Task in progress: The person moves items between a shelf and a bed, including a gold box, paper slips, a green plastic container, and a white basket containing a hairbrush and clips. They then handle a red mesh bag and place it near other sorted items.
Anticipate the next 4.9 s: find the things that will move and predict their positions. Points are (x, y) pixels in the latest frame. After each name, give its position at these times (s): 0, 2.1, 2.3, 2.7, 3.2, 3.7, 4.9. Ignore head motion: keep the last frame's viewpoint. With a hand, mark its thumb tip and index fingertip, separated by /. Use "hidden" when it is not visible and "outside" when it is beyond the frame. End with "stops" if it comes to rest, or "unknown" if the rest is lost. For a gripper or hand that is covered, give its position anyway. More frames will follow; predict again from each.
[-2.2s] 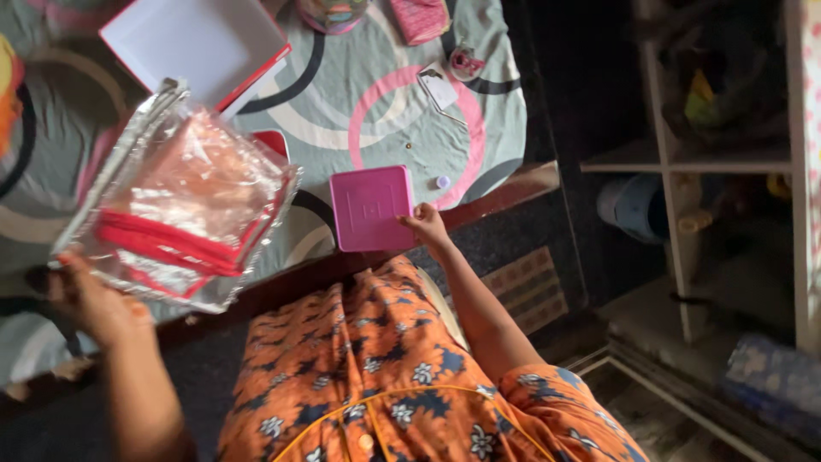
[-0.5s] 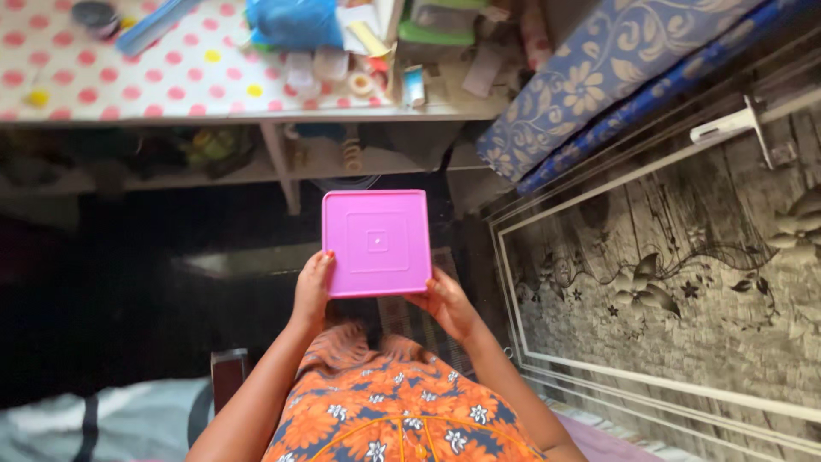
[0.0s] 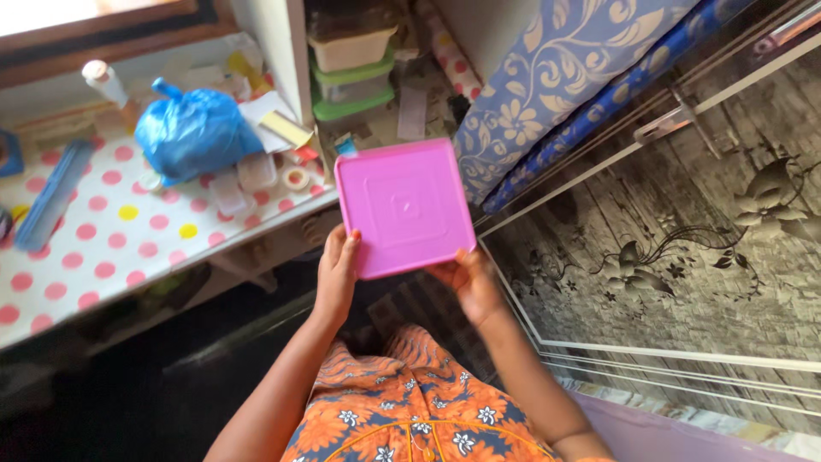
pink square plastic box: (405, 208) hidden hidden outside outside outside hidden
knotted blue plastic bag: (195, 132) (195, 132) (195, 132) (195, 132) (199, 147) (180, 110) (394, 39)
left hand: (351, 235)/(356, 224) (382, 187)/(352, 179) (391, 169)/(365, 156) (352, 199)/(316, 190) (265, 214)/(238, 202) (299, 212)/(301, 206) (384, 228)/(376, 220)
right hand: (463, 250)/(446, 241) outside (395, 146)/(382, 149) (347, 183)/(332, 190) (202, 125)/(203, 82) (217, 101)/(208, 79) (394, 23)/(397, 9)

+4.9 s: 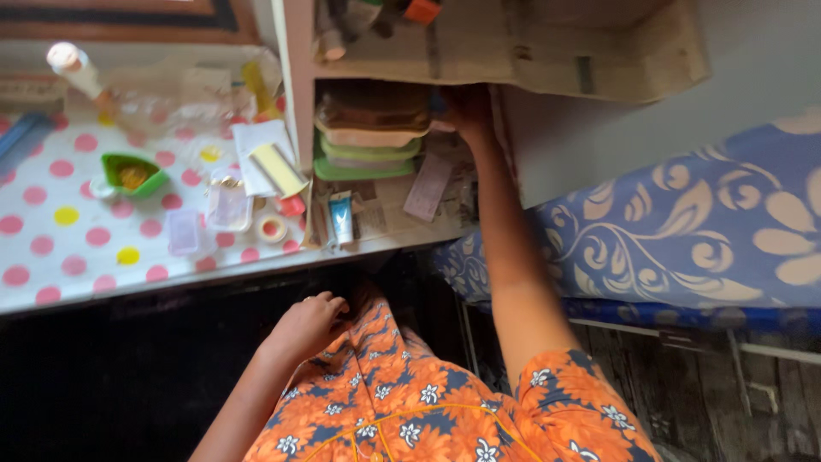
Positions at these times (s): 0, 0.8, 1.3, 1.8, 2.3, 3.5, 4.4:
folded white paper: (262, 153) (262, 153) (262, 153) (254, 140) (162, 139) stops
bunch of cream, red and yellow combs: (278, 171) (278, 171) (270, 159) (277, 161) (272, 165) (273, 139) (256, 109)
left hand: (347, 326)/(342, 310) (217, 248)/(207, 245) (223, 198)/(208, 186) (243, 144)/(220, 123) (155, 151)/(115, 124) (223, 214)/(215, 186) (239, 150)/(233, 131)
right hand: (445, 84)/(454, 70) (266, 216)/(260, 185) (278, 202)/(268, 164) (274, 202)/(292, 165) (273, 198)/(287, 167) (267, 161)/(296, 122) (247, 115)/(263, 78)

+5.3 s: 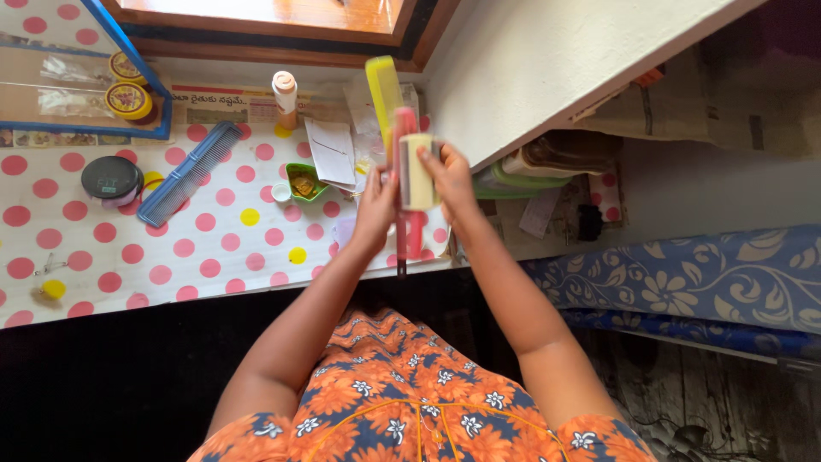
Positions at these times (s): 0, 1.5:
bunch of cream, red and yellow combs: (409, 160) (548, 273)
left hand: (392, 175)/(396, 168) (515, 255)/(515, 241)
right hand: (423, 152)/(422, 145) (547, 290)/(550, 263)

